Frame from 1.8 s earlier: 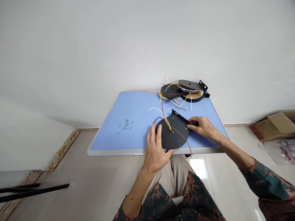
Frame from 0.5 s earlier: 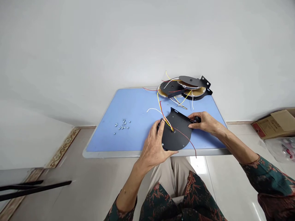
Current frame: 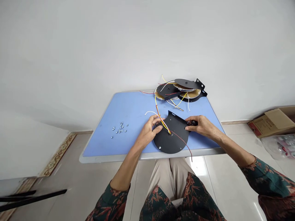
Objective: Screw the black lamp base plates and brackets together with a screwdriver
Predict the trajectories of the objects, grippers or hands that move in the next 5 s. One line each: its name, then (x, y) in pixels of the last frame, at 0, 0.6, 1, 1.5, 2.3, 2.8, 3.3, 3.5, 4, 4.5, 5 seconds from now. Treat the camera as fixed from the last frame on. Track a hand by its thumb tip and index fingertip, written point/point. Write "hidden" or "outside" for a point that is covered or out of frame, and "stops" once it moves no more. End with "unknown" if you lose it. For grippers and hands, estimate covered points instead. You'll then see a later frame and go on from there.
black lamp base plate with bracket and wires: (171, 133) (171, 134) (170, 135) (169, 135) (170, 135) (170, 134) (170, 134) (170, 134) (176, 138) (169, 129) (170, 127)
black-handled screwdriver: (194, 123) (194, 123) (193, 124) (192, 127) (202, 127) (203, 127) (180, 128) (169, 128) (135, 129) hidden hidden
left hand: (163, 126)/(162, 116) (165, 125)/(166, 119) (165, 124)/(166, 118) (165, 125)/(168, 118) (165, 124)/(170, 118) (175, 156)/(173, 145) (176, 152)/(177, 141) (176, 151)/(177, 141) (180, 151)/(178, 142) (179, 151)/(177, 145) (179, 151)/(176, 147)
right hand: (186, 128)/(184, 124) (186, 128)/(183, 124) (186, 129)/(182, 124) (185, 131)/(179, 121) (184, 130)/(175, 123) (183, 131)/(175, 123) (184, 131)/(175, 123) (185, 131)/(177, 123) (129, 132)/(134, 133) (131, 122)/(130, 121) (134, 118)/(131, 119)

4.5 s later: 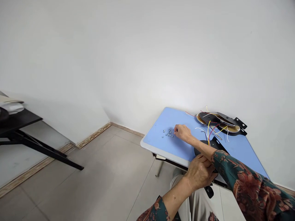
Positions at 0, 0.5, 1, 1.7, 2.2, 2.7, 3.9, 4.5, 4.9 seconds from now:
black lamp base plate with bracket and wires: (210, 150) (210, 149) (211, 150) (211, 150) (210, 156) (212, 155) stops
black-handled screwdriver: hidden hidden hidden hidden hidden (288, 188) hidden hidden (250, 160)
small silver screw: hidden hidden hidden (172, 132) (198, 145) (259, 175) (220, 165) (221, 170) hidden
left hand: (217, 174)/(215, 168) (217, 174)/(213, 170) (218, 175)/(213, 168) (218, 174)/(214, 168) (219, 174)/(216, 165) (218, 174)/(218, 164) (216, 171)/(218, 161) (214, 171)/(218, 159) (216, 172)/(219, 159)
right hand: (177, 132)/(175, 132) (180, 130)/(175, 130) (179, 131)/(175, 129) (174, 133)/(173, 134) (190, 129)/(186, 130) (262, 176)/(255, 175) (225, 167)/(221, 169) (225, 170)/(220, 172) (234, 158)/(235, 161)

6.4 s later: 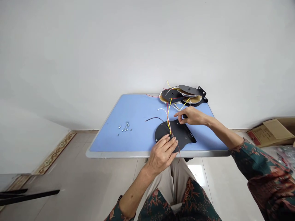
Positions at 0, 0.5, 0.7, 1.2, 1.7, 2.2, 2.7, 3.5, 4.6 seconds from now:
black-handled screwdriver: (185, 116) (179, 114) (179, 113) (178, 115) (177, 115) (179, 119) (181, 119) (185, 121) (185, 121)
left hand: (177, 150)/(180, 142) (176, 149)/(180, 139) (177, 149)/(178, 136) (183, 148)/(180, 135) (183, 149)/(182, 136) (180, 151)/(183, 145) (178, 153)/(184, 146) (173, 152)/(181, 148) (175, 151)/(181, 148)
right hand: (182, 123)/(181, 124) (178, 124)/(178, 123) (177, 126)/(178, 124) (178, 126)/(177, 125) (178, 128)/(177, 126) (182, 129)/(179, 129) (182, 130)/(180, 130) (185, 130)/(182, 130) (184, 132)/(182, 131)

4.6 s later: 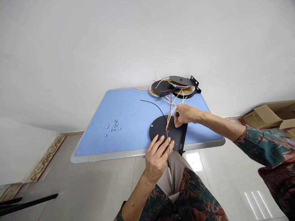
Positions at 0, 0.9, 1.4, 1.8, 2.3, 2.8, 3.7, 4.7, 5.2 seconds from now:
black-handled screwdriver: (177, 114) (187, 133) (183, 138) (187, 114) (182, 108) (182, 108) (181, 108) (189, 135) (183, 143)
right hand: (178, 126)/(176, 125) (181, 133)/(179, 135) (178, 140)/(178, 143) (181, 122)/(180, 123) (178, 120)/(177, 118) (178, 120)/(178, 118) (178, 121)/(177, 119) (182, 135)/(179, 137) (180, 139)/(180, 144)

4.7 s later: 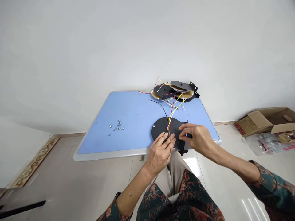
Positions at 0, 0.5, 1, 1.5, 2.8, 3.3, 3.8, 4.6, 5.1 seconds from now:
black-handled screwdriver: (189, 135) (184, 143) (183, 149) (185, 141) (191, 137) (190, 138) (188, 140) (177, 140) (179, 140)
right hand: (182, 135)/(180, 137) (180, 139)/(180, 143) (185, 144)/(180, 147) (182, 141)/(180, 144) (180, 135)/(180, 136) (201, 124)/(188, 139) (190, 130)/(182, 143) (174, 127)/(173, 141) (179, 118)/(176, 131)

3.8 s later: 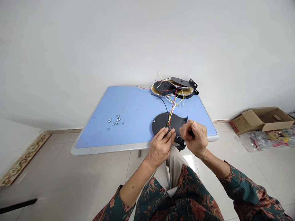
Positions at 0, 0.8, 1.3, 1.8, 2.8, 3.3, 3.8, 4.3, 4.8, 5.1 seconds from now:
black-handled screwdriver: (190, 133) (179, 133) (181, 133) (186, 124) (183, 124) (183, 123) (183, 124) (181, 128) (181, 127) (182, 123)
left hand: (173, 141)/(180, 133) (173, 140)/(180, 131) (177, 138)/(180, 129) (180, 136)/(181, 130) (176, 132)/(180, 132) (182, 134)/(182, 135) (181, 132)/(178, 137) (178, 132)/(179, 135) (178, 133)/(179, 135) (181, 133)/(180, 138)
right hand: (192, 123)/(184, 136) (177, 120)/(175, 135) (182, 112)/(178, 126) (187, 122)/(183, 124) (180, 118)/(187, 125) (178, 119)/(186, 123) (184, 123)/(186, 127) (188, 126)/(181, 124) (186, 125)/(182, 124) (176, 123)/(182, 122)

